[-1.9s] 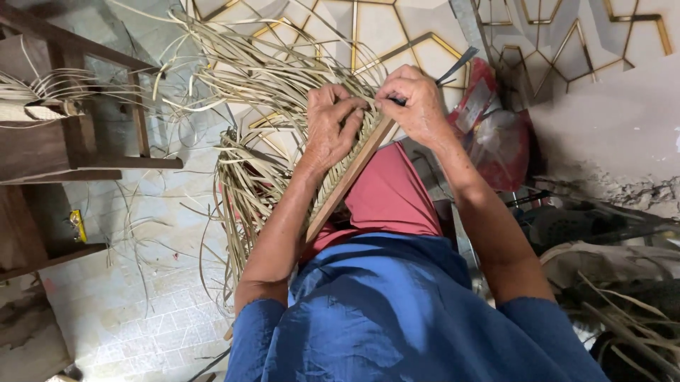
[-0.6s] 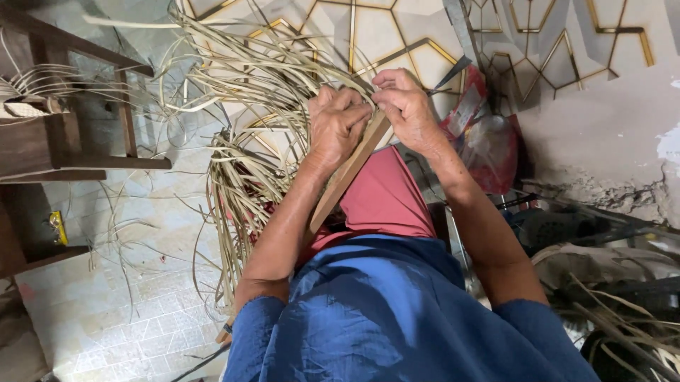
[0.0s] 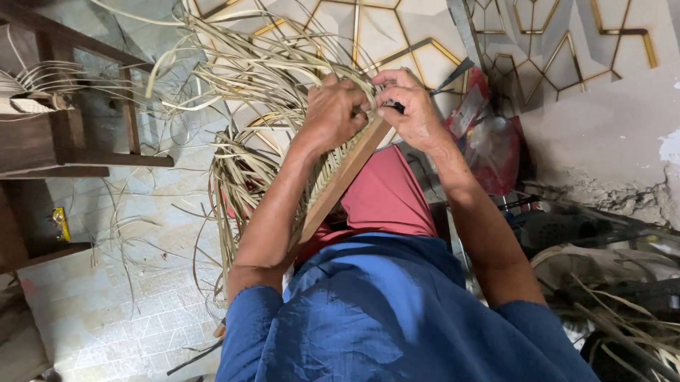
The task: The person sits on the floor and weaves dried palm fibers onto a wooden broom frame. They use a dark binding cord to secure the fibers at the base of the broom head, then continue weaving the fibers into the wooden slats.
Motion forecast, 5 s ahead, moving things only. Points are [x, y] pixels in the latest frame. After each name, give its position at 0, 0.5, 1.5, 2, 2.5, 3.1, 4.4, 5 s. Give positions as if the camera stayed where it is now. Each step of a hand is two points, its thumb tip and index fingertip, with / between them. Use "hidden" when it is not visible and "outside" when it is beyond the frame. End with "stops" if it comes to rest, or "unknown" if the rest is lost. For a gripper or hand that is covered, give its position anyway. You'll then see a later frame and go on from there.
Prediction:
left hand: [364, 119]/[365, 115] [363, 109]/[359, 113] [365, 128]/[365, 119] [302, 101]/[289, 122] [359, 94]/[367, 97] [367, 106]/[368, 114] [375, 113]/[365, 117] [372, 113]/[361, 116]
right hand: [376, 110]/[374, 106] [370, 112]/[374, 108] [372, 109]/[376, 108] [373, 107]/[378, 107] [371, 99]/[371, 99] [377, 97]/[375, 98] [376, 121]/[388, 122] [521, 117]/[524, 130]

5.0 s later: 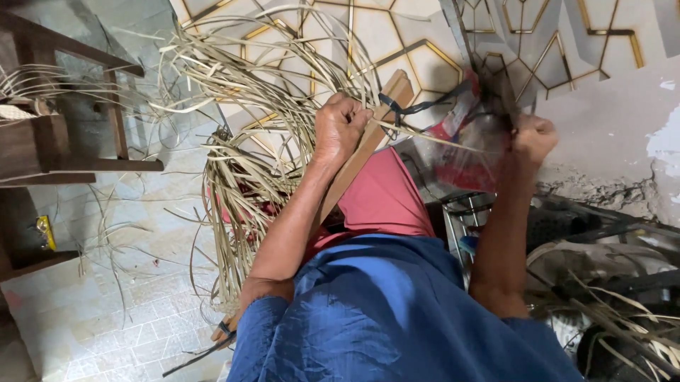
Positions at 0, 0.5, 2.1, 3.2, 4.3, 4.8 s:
wooden slat frame with woven palm fibers: [340, 185] [345, 184] [333, 196] [332, 195] stops
left hand: [372, 114]/[361, 118] [375, 118]/[366, 97] [171, 97]/[114, 92] [366, 117]/[362, 119] [375, 114]/[366, 119] [372, 109]/[364, 118]
right hand: [517, 115]/[520, 129] [397, 109]/[391, 100] [376, 116]/[378, 110] [379, 116]/[385, 101] [373, 95]/[373, 101] [368, 128]/[376, 125]

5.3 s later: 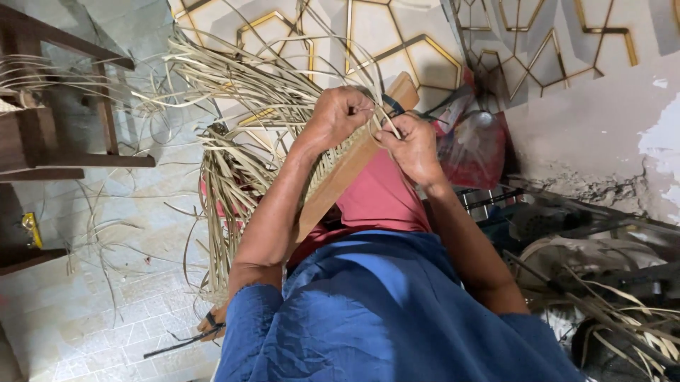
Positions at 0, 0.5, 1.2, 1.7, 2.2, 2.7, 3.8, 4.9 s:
left hand: [371, 113]/[371, 112] [377, 121]/[371, 119] [379, 115]/[376, 116] [383, 114]/[373, 115] [382, 118]/[381, 102] [381, 115]/[376, 107] [384, 104]/[366, 118] [315, 11]/[308, 19]
right hand: [377, 134]/[383, 129] [391, 104]/[391, 99] [386, 106]/[386, 96] [484, 106]/[480, 112] [411, 137]/[408, 138] [386, 99]/[384, 99] [445, 59]/[429, 77] [381, 131]/[384, 105]

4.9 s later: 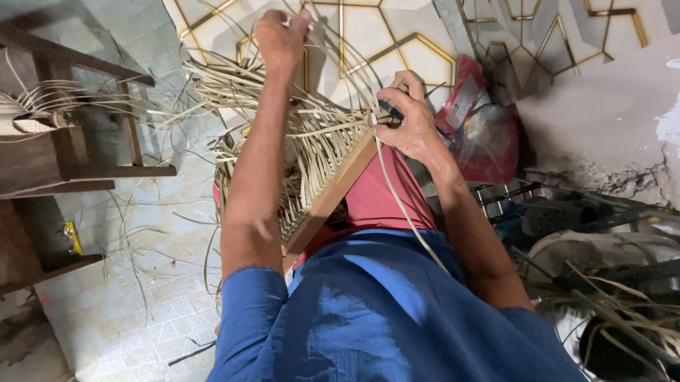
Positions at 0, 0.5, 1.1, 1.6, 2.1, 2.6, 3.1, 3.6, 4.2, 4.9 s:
left hand: [304, 18]/[299, 25] [375, 105]/[359, 113] [373, 90]/[366, 107] [358, 82]/[363, 88] [402, 78]/[399, 86] [391, 107]/[383, 116] [365, 112]/[361, 110] [357, 110]/[365, 120] [361, 110]/[374, 113] [356, 102]/[365, 105]
right hand: [375, 129]/[376, 104] [372, 129]/[376, 95] [371, 126]/[376, 89] [368, 125]/[371, 94] [372, 108]/[374, 92] [374, 109]/[386, 81] [376, 112]/[373, 102] [378, 113]/[375, 106] [373, 112]/[375, 107] [367, 110]/[373, 103]

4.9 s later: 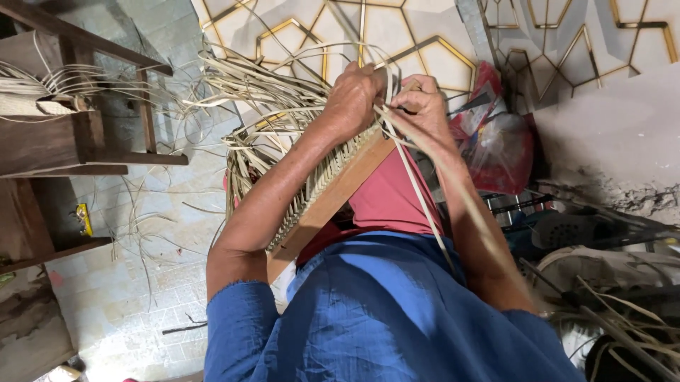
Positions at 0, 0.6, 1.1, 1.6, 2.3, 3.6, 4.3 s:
left hand: [372, 101]/[381, 104] [374, 131]/[372, 134] [374, 122]/[373, 120] [301, 95]/[292, 86] [387, 117]/[376, 115] [381, 115]/[375, 119] [381, 110]/[366, 119]
right hand: [383, 110]/[390, 104] [389, 110]/[392, 105] [384, 108]/[390, 103] [381, 109]/[388, 104] [382, 109]/[389, 105] [395, 117]/[393, 108] [392, 92]/[394, 99]

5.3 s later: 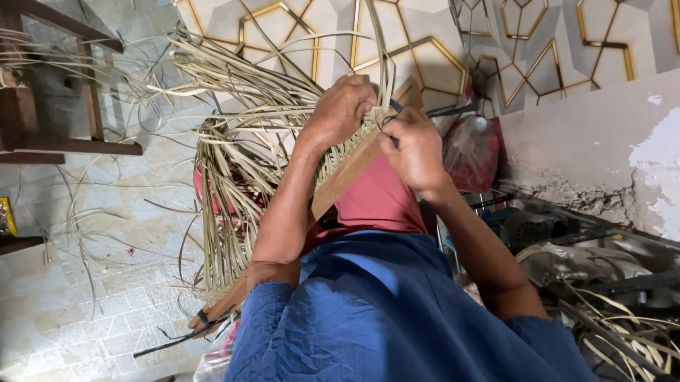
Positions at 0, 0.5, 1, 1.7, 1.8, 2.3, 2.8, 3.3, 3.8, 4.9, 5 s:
left hand: [373, 109]/[367, 114] [374, 108]/[370, 113] [380, 113]/[370, 121] [383, 112]/[372, 115] [382, 113]/[371, 114] [386, 110]/[380, 112] [382, 103]/[385, 99] [388, 107]/[385, 103] [386, 30]/outside [322, 199]/[315, 191] [311, 222]/[301, 200]
right hand: [379, 133]/[384, 134] [392, 115]/[393, 112] [391, 91]/[388, 92] [493, 95]/[495, 101] [550, 71]/[588, 73] [391, 112]/[384, 105] [384, 116]/[386, 102] [382, 123]/[386, 111] [379, 123]/[383, 120] [380, 124]/[382, 112] [378, 123]/[381, 113]

